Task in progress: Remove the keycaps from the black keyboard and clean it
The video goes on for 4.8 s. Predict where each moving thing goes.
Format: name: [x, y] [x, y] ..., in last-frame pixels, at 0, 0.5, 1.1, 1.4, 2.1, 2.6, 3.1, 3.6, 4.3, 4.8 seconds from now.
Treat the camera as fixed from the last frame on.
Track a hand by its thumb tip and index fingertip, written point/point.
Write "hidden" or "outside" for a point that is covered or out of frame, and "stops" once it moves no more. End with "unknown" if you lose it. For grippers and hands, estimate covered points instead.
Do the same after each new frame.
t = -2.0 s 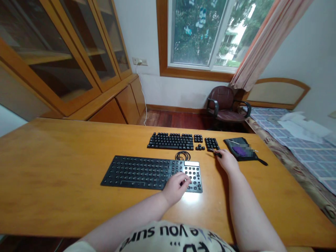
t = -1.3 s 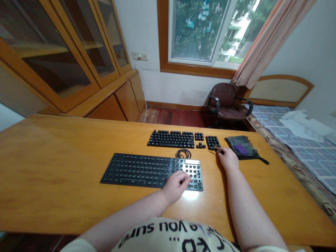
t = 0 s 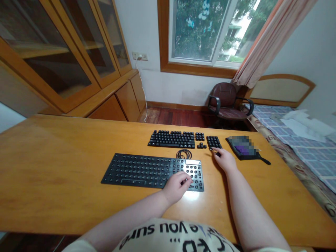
black keyboard without keycaps: [153, 172] [153, 172] [153, 172] [159, 170] [167, 178] [167, 188] [173, 182] [176, 173] stops
wire keycap puller: [216, 152] [214, 152] [218, 158] [223, 162] [229, 166] stops
small cleaning brush: [238, 141] [238, 141] [238, 141] [238, 141] [238, 141] [238, 141] [245, 145] [253, 149] [255, 151] [213, 190]
left hand: [191, 180]/[192, 185] [191, 181]/[193, 186] [150, 174]/[153, 169] [119, 167]/[113, 160] [116, 167]/[119, 164] [115, 168]/[117, 161] [124, 166]/[127, 162] [131, 176]/[128, 166] [129, 193]/[123, 180] [129, 193]/[127, 178]
right hand: [215, 154]/[212, 149] [213, 154]/[211, 150] [218, 161]/[219, 154] [223, 163]/[223, 160] [211, 180]/[213, 170] [219, 169]/[201, 177] [221, 177]/[221, 180] [250, 157]/[254, 153] [258, 154]/[257, 154] [222, 212]/[217, 197]

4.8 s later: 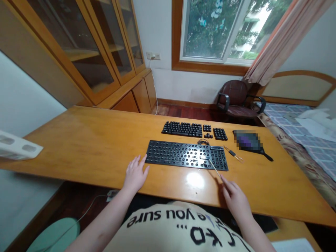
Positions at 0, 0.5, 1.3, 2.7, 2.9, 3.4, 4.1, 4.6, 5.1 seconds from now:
small cleaning brush: [216, 170] [188, 171] [199, 162] [189, 155] [192, 155] [161, 151] [180, 152] [154, 151] [173, 152]
right hand: [223, 186]/[219, 176] [198, 183]/[193, 173] [207, 174]/[203, 167] [202, 163]/[196, 159] [206, 161]/[200, 159] [171, 154]/[168, 153] [192, 154]/[188, 153] [163, 154]/[160, 153] [187, 154]/[183, 153]

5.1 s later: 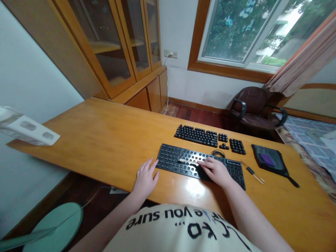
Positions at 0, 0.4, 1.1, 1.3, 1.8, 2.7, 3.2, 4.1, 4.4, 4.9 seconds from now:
small cleaning brush: [190, 162] [201, 170] [166, 160] [164, 158] [192, 171] [177, 167] [176, 168] [178, 173] [187, 169] [199, 172]
left hand: [157, 171]/[157, 161] [166, 180]/[169, 171] [165, 180]/[170, 170] [165, 180]/[170, 170] [165, 180]/[170, 171] [160, 178]/[163, 169] [160, 179]/[159, 163] [161, 178]/[159, 162] [161, 178]/[161, 162] [161, 178]/[166, 165]
right hand: [203, 165]/[197, 163] [216, 176]/[208, 172] [178, 165]/[173, 161] [176, 163]/[169, 158] [206, 175]/[199, 171] [190, 171]/[184, 167] [188, 174]/[182, 169] [191, 178]/[185, 175] [199, 177]/[192, 173] [211, 183]/[204, 178]

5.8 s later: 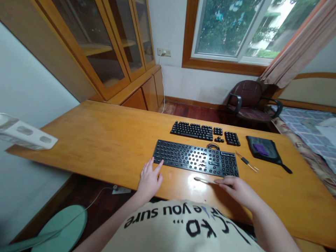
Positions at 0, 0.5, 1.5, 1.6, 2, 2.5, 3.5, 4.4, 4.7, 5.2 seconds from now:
small cleaning brush: [207, 181] [214, 185] [221, 171] [223, 173] [222, 177] [227, 185] [207, 162] [181, 148] [167, 143] [173, 141]
right hand: [220, 183]/[213, 182] [228, 185]/[222, 183] [232, 177]/[228, 177] [234, 177]/[229, 177] [235, 181]/[229, 180] [240, 186]/[234, 186] [217, 169]/[212, 165] [189, 151]/[186, 151] [176, 146]/[173, 146] [181, 141]/[179, 140]

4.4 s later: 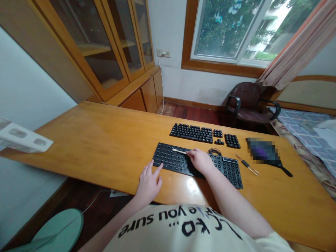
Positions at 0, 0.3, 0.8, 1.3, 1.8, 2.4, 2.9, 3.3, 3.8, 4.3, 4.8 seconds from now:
small cleaning brush: [181, 151] [166, 146] [173, 144] [165, 146] [175, 150] [176, 148] [184, 152] [192, 150] [201, 156] [210, 158] [232, 160]
right hand: [189, 154]/[187, 153] [176, 149]/[173, 149] [181, 143]/[179, 143] [173, 147]/[170, 145] [183, 151]/[179, 150] [186, 148]/[183, 147] [194, 151]/[191, 151] [202, 152]/[199, 150] [211, 158]/[207, 156] [224, 163]/[217, 159] [241, 168]/[238, 163]

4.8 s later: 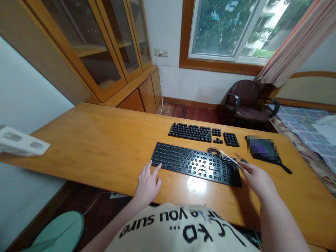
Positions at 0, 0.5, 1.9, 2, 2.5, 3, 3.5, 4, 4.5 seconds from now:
small cleaning brush: [231, 158] [241, 185] [244, 186] [244, 182] [234, 177] [246, 177] [241, 193] [241, 172] [247, 209]
left hand: [157, 177]/[161, 164] [157, 176]/[160, 164] [200, 182]/[203, 168] stops
right hand: [240, 166]/[237, 162] [255, 190]/[249, 189] [249, 200]/[244, 189] [248, 194]/[244, 184] [238, 189]/[234, 178] [250, 188]/[247, 180] [247, 204]/[241, 193] [245, 182]/[242, 175] [256, 215]/[246, 207]

